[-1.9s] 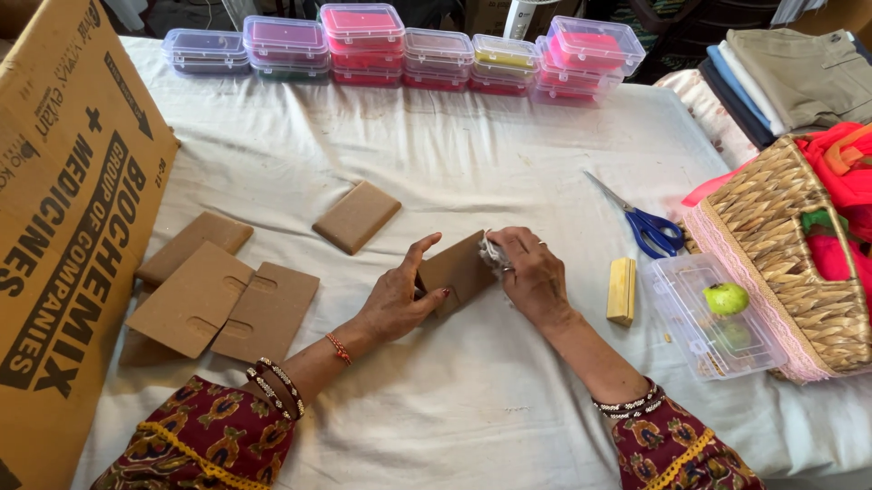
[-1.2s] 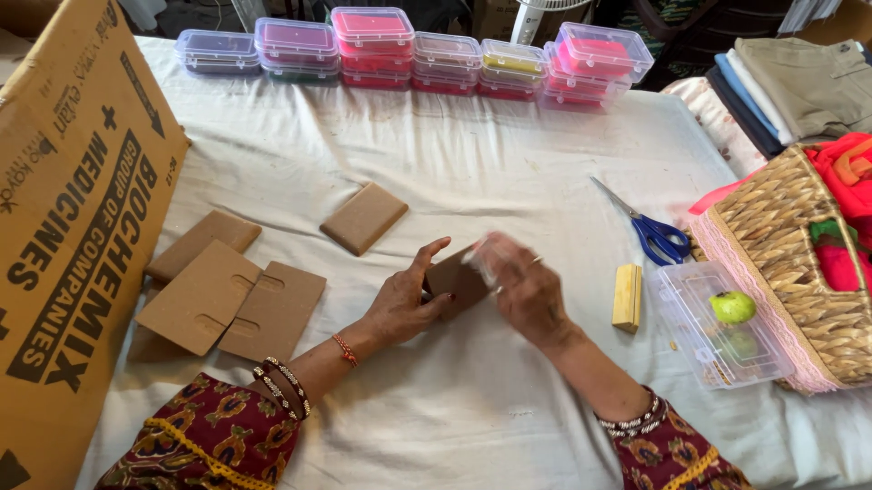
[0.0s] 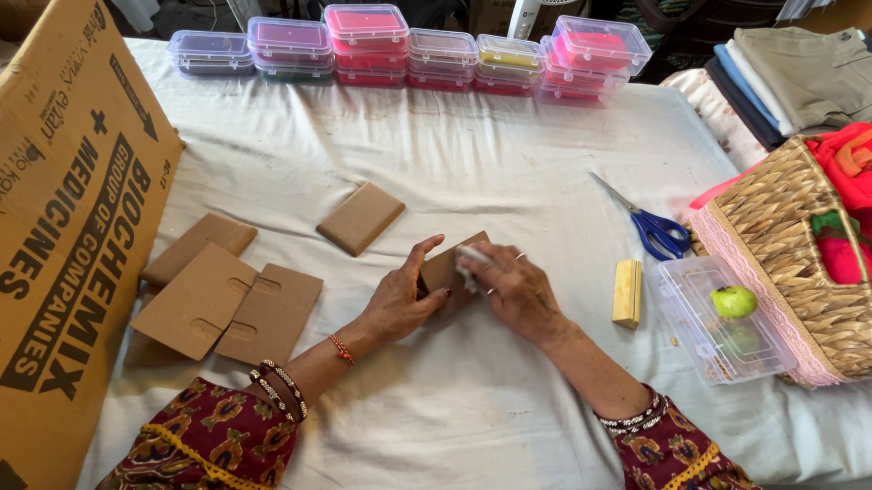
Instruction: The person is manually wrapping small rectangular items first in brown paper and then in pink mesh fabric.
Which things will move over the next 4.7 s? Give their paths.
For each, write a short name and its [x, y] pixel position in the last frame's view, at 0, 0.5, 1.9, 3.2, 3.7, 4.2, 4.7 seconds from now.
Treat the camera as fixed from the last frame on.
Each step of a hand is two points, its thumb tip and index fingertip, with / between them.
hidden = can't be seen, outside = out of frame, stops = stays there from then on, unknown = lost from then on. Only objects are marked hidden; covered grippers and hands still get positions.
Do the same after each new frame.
brown folded cardboard piece: [450, 268] [457, 258] [458, 273] [462, 272] [474, 253] [464, 268] [469, 261]
brown folded cardboard piece: [361, 218] [361, 218] [361, 218] [361, 218] [364, 218] [388, 231] [424, 245]
small white cloth: [473, 265] [452, 279] [500, 246] [538, 242] stops
left hand: [448, 295]/[440, 237] [446, 296]/[442, 237] [448, 296]/[441, 237] [432, 291]/[446, 236] [394, 256]/[368, 204] [394, 263]/[374, 216] [423, 268]/[398, 221]
right hand: [484, 274]/[462, 257] [470, 285]/[447, 270] [511, 250]/[499, 226] [467, 285]/[477, 238] [487, 263]/[493, 245] [467, 291]/[473, 262] [467, 286]/[487, 252]

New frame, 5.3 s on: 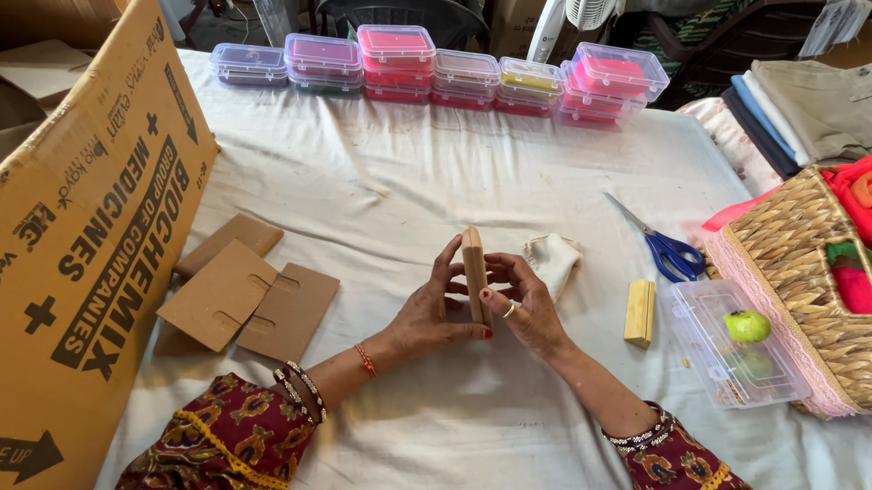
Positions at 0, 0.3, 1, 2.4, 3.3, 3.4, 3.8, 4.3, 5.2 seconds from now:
brown folded cardboard piece: [470, 276] [471, 278] [473, 282] [477, 267] [479, 265] [477, 266] [477, 265] [481, 259] [481, 258]
left hand: [485, 333]/[459, 232] [488, 339]/[461, 236] [451, 311]/[468, 266] [454, 287]/[450, 248] [452, 286]/[449, 250] [453, 285]/[449, 252] [450, 284]/[449, 259] [457, 282]/[449, 259] [449, 278]/[446, 254]
right hand: [483, 293]/[484, 260] [486, 295]/[484, 259] [476, 299]/[492, 252] [484, 287]/[492, 255] [489, 282]/[500, 254] [486, 287]/[494, 263] [491, 285]/[495, 261] [503, 269]/[508, 244] [520, 283]/[505, 245]

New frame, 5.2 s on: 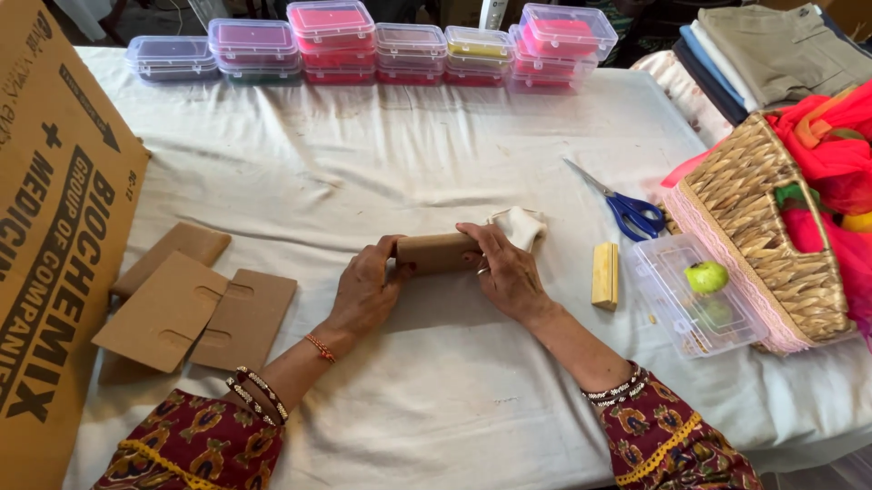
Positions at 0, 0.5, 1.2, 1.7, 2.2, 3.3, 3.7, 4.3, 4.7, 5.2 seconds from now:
brown folded cardboard piece: [439, 257] [443, 256] [443, 270] [436, 271] [426, 278] [437, 269] [412, 280] [424, 276] [433, 248] [455, 253]
brown folded cardboard piece: [439, 241] [443, 243] [437, 264] [429, 266] [420, 272] [430, 261] [425, 264] [418, 269] [429, 239] [459, 262]
small white cloth: [519, 227] [504, 236] [470, 248] [455, 247] [440, 263] [461, 243] [429, 267] [441, 255] [489, 239] [497, 265]
left hand: [409, 264]/[404, 241] [415, 266]/[409, 237] [435, 290]/[430, 260] [431, 290]/[423, 260] [433, 291]/[419, 271] [432, 289]/[424, 260] [426, 295]/[418, 261] [432, 290]/[421, 261] [412, 261]/[405, 246] [419, 270]/[408, 228]
right hand: [483, 262]/[463, 225] [502, 236]/[507, 215] [472, 243]/[468, 227] [466, 246]/[457, 229] [462, 254]/[441, 242] [477, 241]/[460, 226] [463, 259]/[434, 249] [465, 252]/[441, 236] [495, 229]/[485, 218] [486, 227]/[474, 226]

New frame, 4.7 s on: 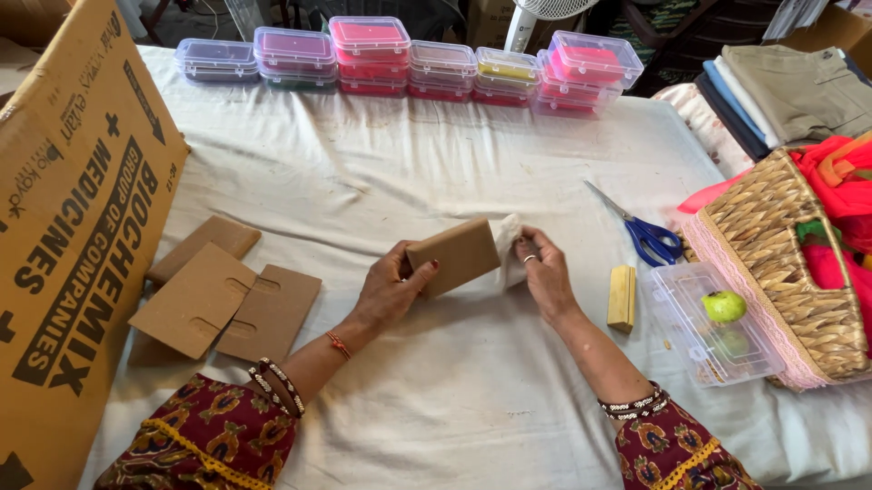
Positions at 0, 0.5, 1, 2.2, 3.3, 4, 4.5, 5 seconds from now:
brown folded cardboard piece: [456, 256] [478, 261] [473, 279] [434, 285] [433, 284] [449, 276] [437, 282] [429, 283]
brown folded cardboard piece: [454, 246] [481, 271] [478, 289] [437, 292] [435, 291] [453, 282] [441, 289] [431, 289]
small white cloth: [511, 250] [519, 276] [509, 287] [456, 271] [457, 272] [483, 261] [460, 269] [450, 270]
left hand: [436, 267]/[429, 252] [444, 276]/[434, 234] [452, 305]/[468, 262] [448, 290]/[449, 267] [447, 292]/[449, 263] stops
right hand: [518, 241]/[508, 230] [510, 238]/[498, 237] [514, 236]/[487, 253] [478, 272]/[455, 256] [481, 270]/[454, 257] [503, 256]/[480, 237] [477, 270]/[453, 252] [472, 275]/[447, 261]

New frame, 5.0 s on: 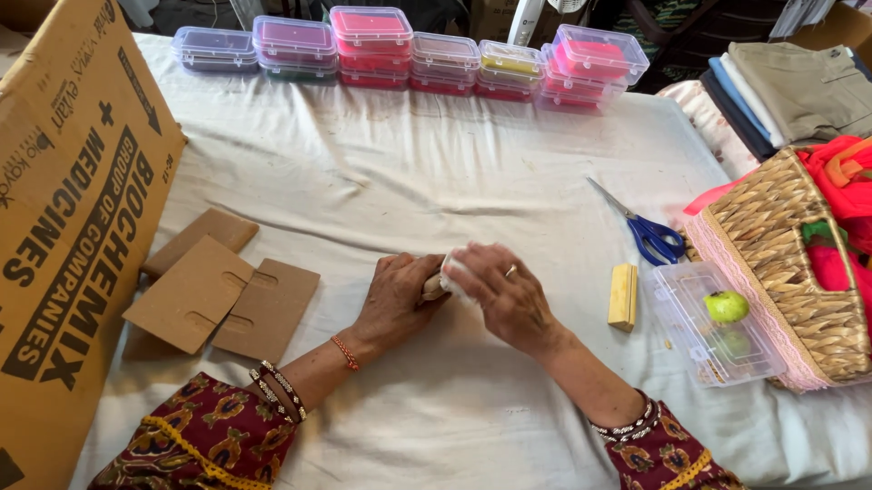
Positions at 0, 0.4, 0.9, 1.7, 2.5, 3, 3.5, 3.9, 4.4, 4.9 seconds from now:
brown folded cardboard piece: [432, 284] [452, 262] [463, 257] [461, 259] [467, 259] [468, 260] [467, 257] [467, 255] [468, 255] [466, 265]
brown folded cardboard piece: [435, 291] [455, 270] [464, 267] [462, 269] [466, 268] [467, 269] [467, 267] [466, 272] [468, 266] [466, 275]
small white cloth: [454, 272] [541, 237] [600, 259] stops
left hand: [448, 294]/[450, 262] [448, 288]/[449, 258] [451, 281]/[443, 239] [444, 280]/[442, 260] [447, 277]/[444, 256] [448, 282]/[447, 260] [442, 279]/[443, 260] [445, 275]/[438, 260] [443, 274]/[440, 256] [447, 274]/[432, 236]
right hand: [476, 277]/[452, 264] [531, 239]/[548, 202] [486, 270]/[493, 246] [495, 275]/[487, 243] [503, 253]/[493, 235] [494, 267]/[495, 242] [506, 270]/[498, 240] [496, 267]/[499, 243] [505, 269]/[503, 237] [498, 260]/[502, 239]

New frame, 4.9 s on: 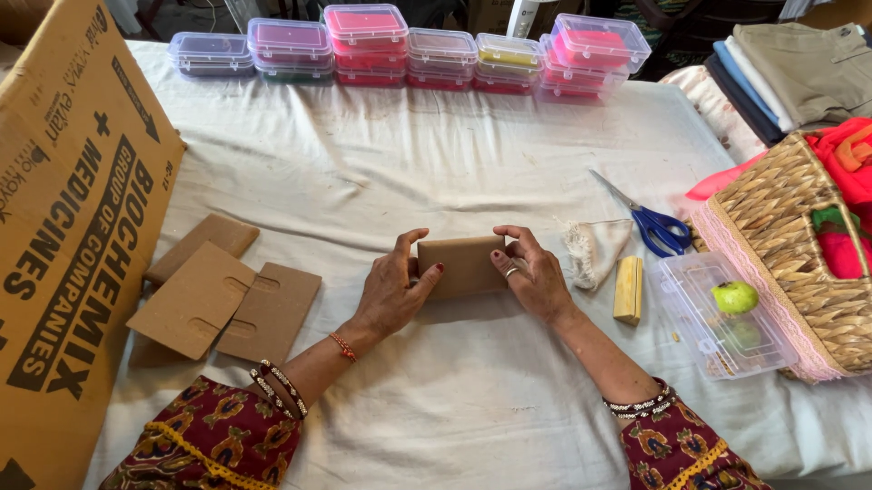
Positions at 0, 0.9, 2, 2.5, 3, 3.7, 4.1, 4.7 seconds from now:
brown folded cardboard piece: [462, 259] [461, 274] [454, 277] [457, 274] [456, 273] [456, 275] [455, 272] hidden
brown folded cardboard piece: [462, 268] [461, 263] [454, 266] [457, 262] [457, 263] [457, 264] [456, 262] [460, 247]
pinkish-red mesh fabric: [843, 255] [843, 255] [843, 255] [843, 255] outside outside [778, 305] [494, 319]
magenta mesh fabric: hidden hidden outside outside outside [866, 252] [838, 251] [779, 259]
left hand: [443, 268]/[427, 230] [449, 296]/[430, 239] [440, 286]/[429, 244] [435, 272]/[426, 242] [436, 274]/[428, 246] [436, 277]/[428, 250] [436, 276]/[427, 250] [441, 282]/[452, 244]
right hand: [493, 252]/[497, 231] [467, 293]/[475, 236] [471, 282]/[481, 234] [596, 221]/[591, 205] outside outside [709, 311]/[698, 314] [463, 265]/[455, 271]

